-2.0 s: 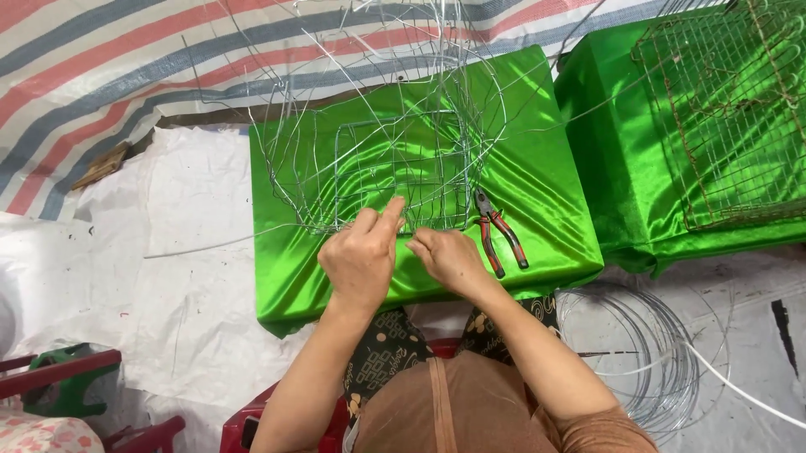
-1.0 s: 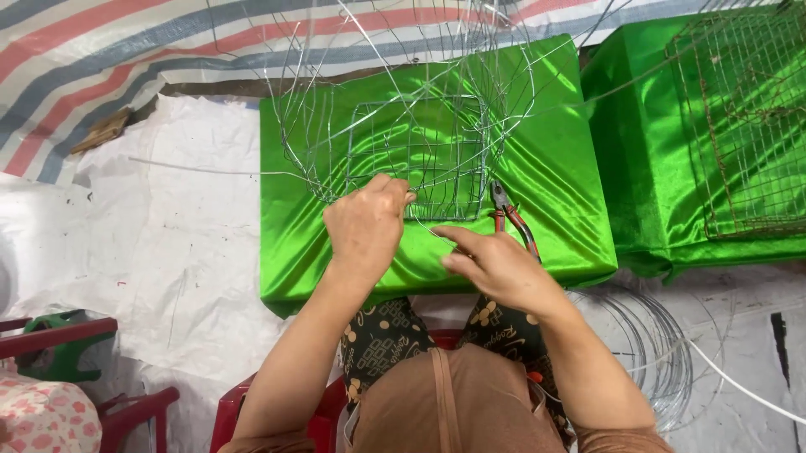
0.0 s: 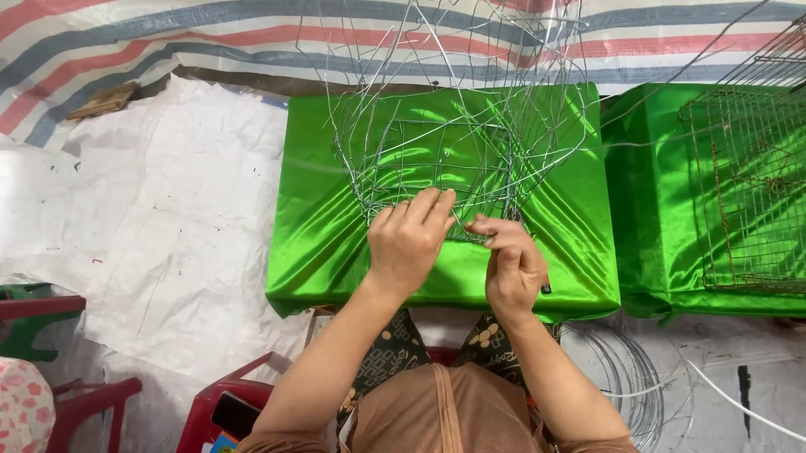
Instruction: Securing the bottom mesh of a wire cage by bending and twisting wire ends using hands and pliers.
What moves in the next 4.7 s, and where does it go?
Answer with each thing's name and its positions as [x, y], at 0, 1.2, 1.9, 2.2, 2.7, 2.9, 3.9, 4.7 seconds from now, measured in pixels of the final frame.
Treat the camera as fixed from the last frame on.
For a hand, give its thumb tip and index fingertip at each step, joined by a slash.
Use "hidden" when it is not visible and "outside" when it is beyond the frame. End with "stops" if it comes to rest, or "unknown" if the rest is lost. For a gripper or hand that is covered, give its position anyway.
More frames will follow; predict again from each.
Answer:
unfinished silver wire cage: [443, 145] [453, 128] [461, 140] [461, 142] [460, 144] [461, 149] [466, 164] [428, 169]
red and black pliers: [524, 226] [524, 226] [524, 226] [527, 244] [536, 249] [538, 277] [469, 275] [564, 261]
left hand: [454, 212]/[449, 194] [436, 209]/[444, 215] [441, 201]/[448, 199] [433, 202]/[438, 188] [441, 188]/[442, 181] [444, 195]/[445, 189] [451, 206]/[456, 211] [374, 243]/[343, 214]
right hand: [515, 246]/[488, 247] [444, 192]/[451, 197] [546, 219]/[548, 219] [520, 271]/[535, 266] [540, 267]/[544, 271] [530, 309]/[535, 299] [467, 328]/[457, 296] [543, 285]/[553, 263]

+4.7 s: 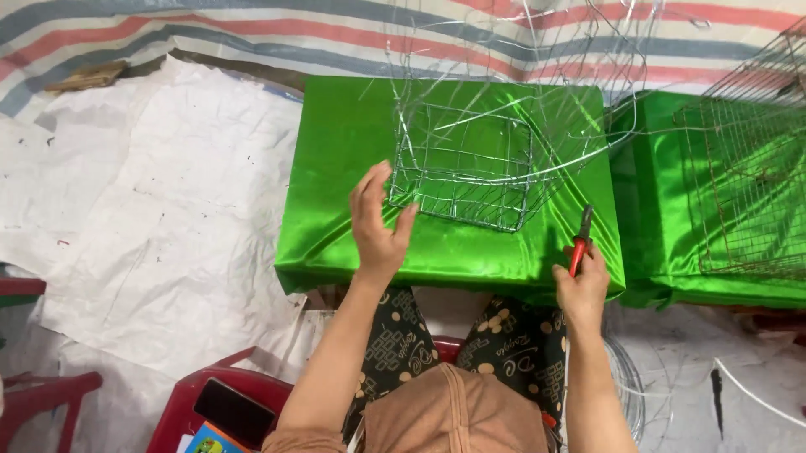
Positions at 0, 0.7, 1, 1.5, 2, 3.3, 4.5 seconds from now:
unfinished silver wire cage: [479, 128] [483, 118] [492, 119] [494, 122] [485, 124] [497, 116] [530, 86]
red and black pliers: [582, 242] [559, 236] stops
left hand: [415, 202]/[388, 169] [439, 180]/[413, 119] [436, 173]/[426, 158] [442, 154]/[428, 149] [409, 160]/[400, 130] [460, 169]/[455, 168] [551, 166]/[559, 156]
right hand: [557, 269]/[566, 248] [447, 247]/[446, 228] [446, 180]/[427, 162] [442, 176]/[421, 180] [434, 178]/[412, 174] [562, 172]/[575, 150] [593, 159]/[593, 151]

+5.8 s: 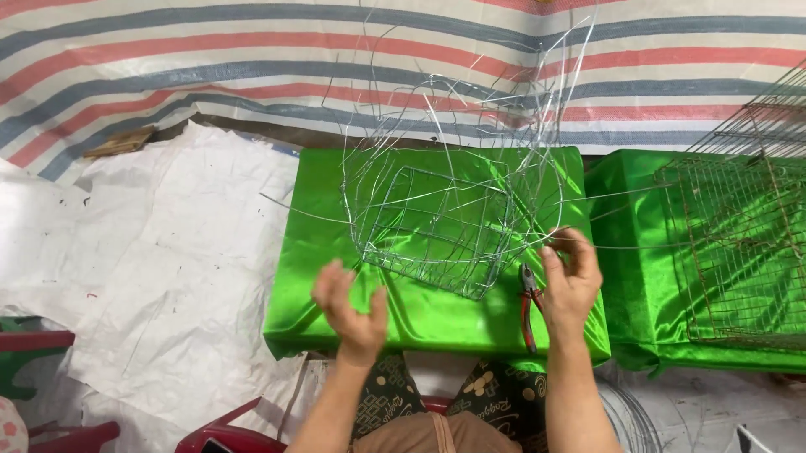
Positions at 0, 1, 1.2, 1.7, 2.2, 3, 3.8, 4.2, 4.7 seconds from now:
left hand: [382, 284]/[357, 267] [394, 248]/[368, 234] [390, 241]/[364, 233] [388, 241]/[356, 220] [372, 260]/[355, 237] [436, 287]/[441, 277] [407, 278]/[413, 268] [422, 281]/[426, 272] [428, 260]/[426, 256]
right hand: [547, 247]/[559, 229] [486, 258]/[526, 248] [484, 243]/[526, 244] [481, 239]/[522, 219] [459, 287]/[455, 275] [457, 283]/[452, 267] [454, 285]/[456, 257] [455, 287]/[458, 259] [452, 283]/[452, 259]

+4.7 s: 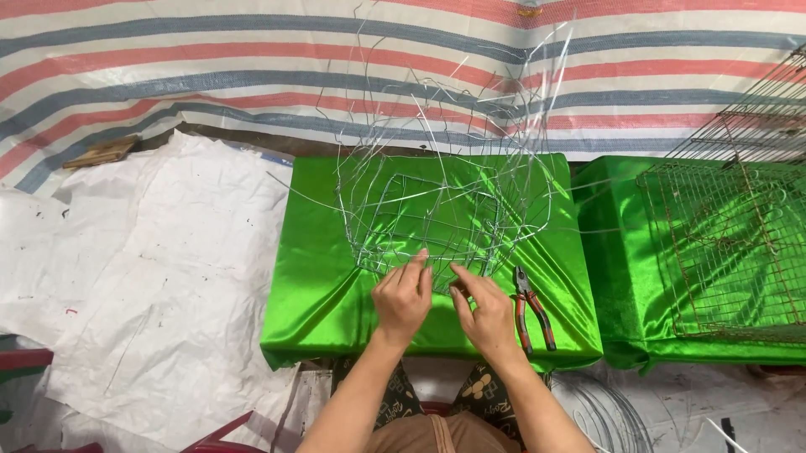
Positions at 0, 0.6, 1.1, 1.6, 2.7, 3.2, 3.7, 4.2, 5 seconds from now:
left hand: [429, 265]/[427, 262] [427, 257]/[428, 254] [434, 260]/[439, 261] [438, 261]/[440, 268] [441, 255]/[445, 253] [450, 255]/[459, 253] [433, 236]/[446, 238] [442, 258]/[445, 260] [430, 309]/[451, 294]
right hand: [453, 288]/[451, 264] [445, 275]/[442, 258] [447, 277]/[443, 262] [456, 270]/[449, 256] [454, 277]/[453, 270] [463, 310]/[460, 304] [460, 293]/[458, 295] [448, 283]/[444, 278] [476, 284]/[463, 283]

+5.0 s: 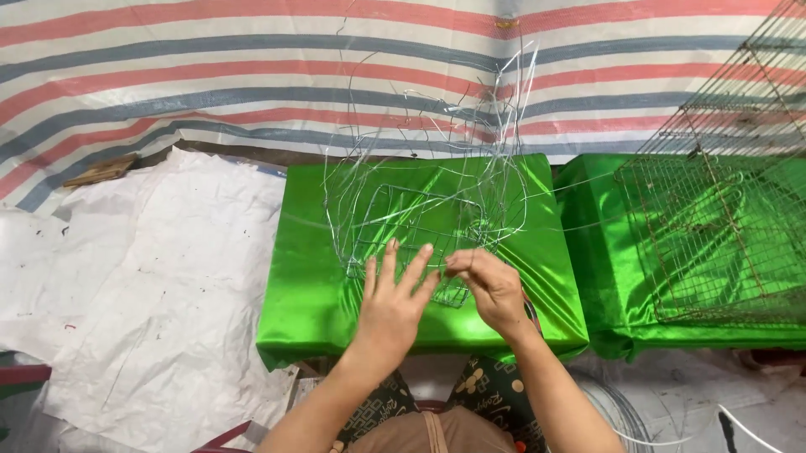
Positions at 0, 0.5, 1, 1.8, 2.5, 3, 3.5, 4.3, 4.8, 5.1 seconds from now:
unfinished silver wire cage: [422, 204] [422, 203] [431, 197] [428, 190] [423, 194] [432, 196] stops
left hand: [416, 296]/[436, 282] [415, 275]/[415, 260] [428, 267]/[428, 265] [434, 266]/[435, 271] [433, 256]/[435, 239] [440, 253]/[437, 248] [442, 255]/[437, 249] [437, 252]/[437, 257] [439, 247]/[436, 248] [437, 257]/[438, 240]
right hand: [458, 270]/[445, 269] [470, 260]/[459, 260] [429, 276]/[428, 267] [430, 252]/[435, 259] [436, 277]/[441, 275] [438, 275]/[439, 264] [448, 270]/[452, 269] [445, 251]/[452, 250] [457, 265]/[454, 261] [432, 267]/[439, 278]

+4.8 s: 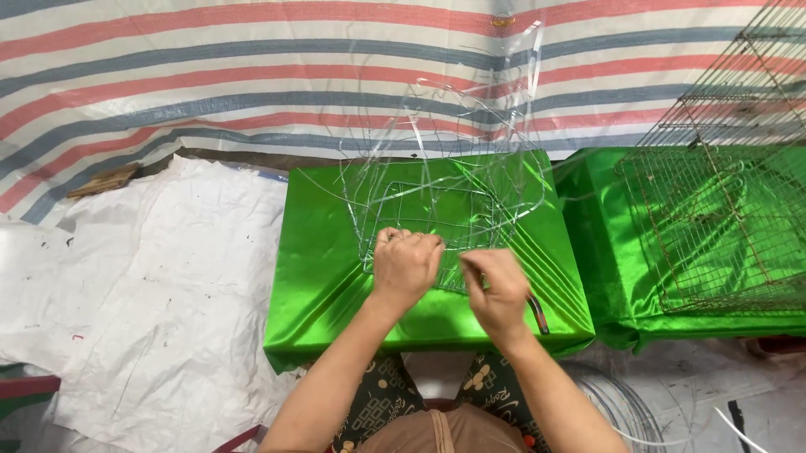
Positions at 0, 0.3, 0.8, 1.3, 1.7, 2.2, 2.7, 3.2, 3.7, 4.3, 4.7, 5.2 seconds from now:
unfinished silver wire cage: [435, 191] [436, 190] [446, 197] [451, 197] [453, 194] [454, 192] [449, 188] stops
left hand: [442, 244]/[438, 245] [440, 254]/[440, 237] [441, 252]/[444, 233] [433, 243]/[429, 241] [436, 243]/[430, 244] [447, 244]/[440, 245] [452, 243]/[446, 241] [454, 239]/[447, 231] [459, 255]/[455, 253] [454, 256]/[455, 259] [462, 264]/[463, 255] [449, 245]/[446, 256]
right hand: [460, 261]/[457, 257] [435, 264]/[442, 275] [434, 258]/[438, 261] [439, 257]/[434, 249] [440, 253]/[439, 254] [441, 260]/[444, 260] [435, 255]/[444, 257] [445, 253]/[446, 253] [467, 199]/[461, 193] [456, 285]/[454, 289] [477, 266]/[472, 270] [475, 222]/[481, 211]

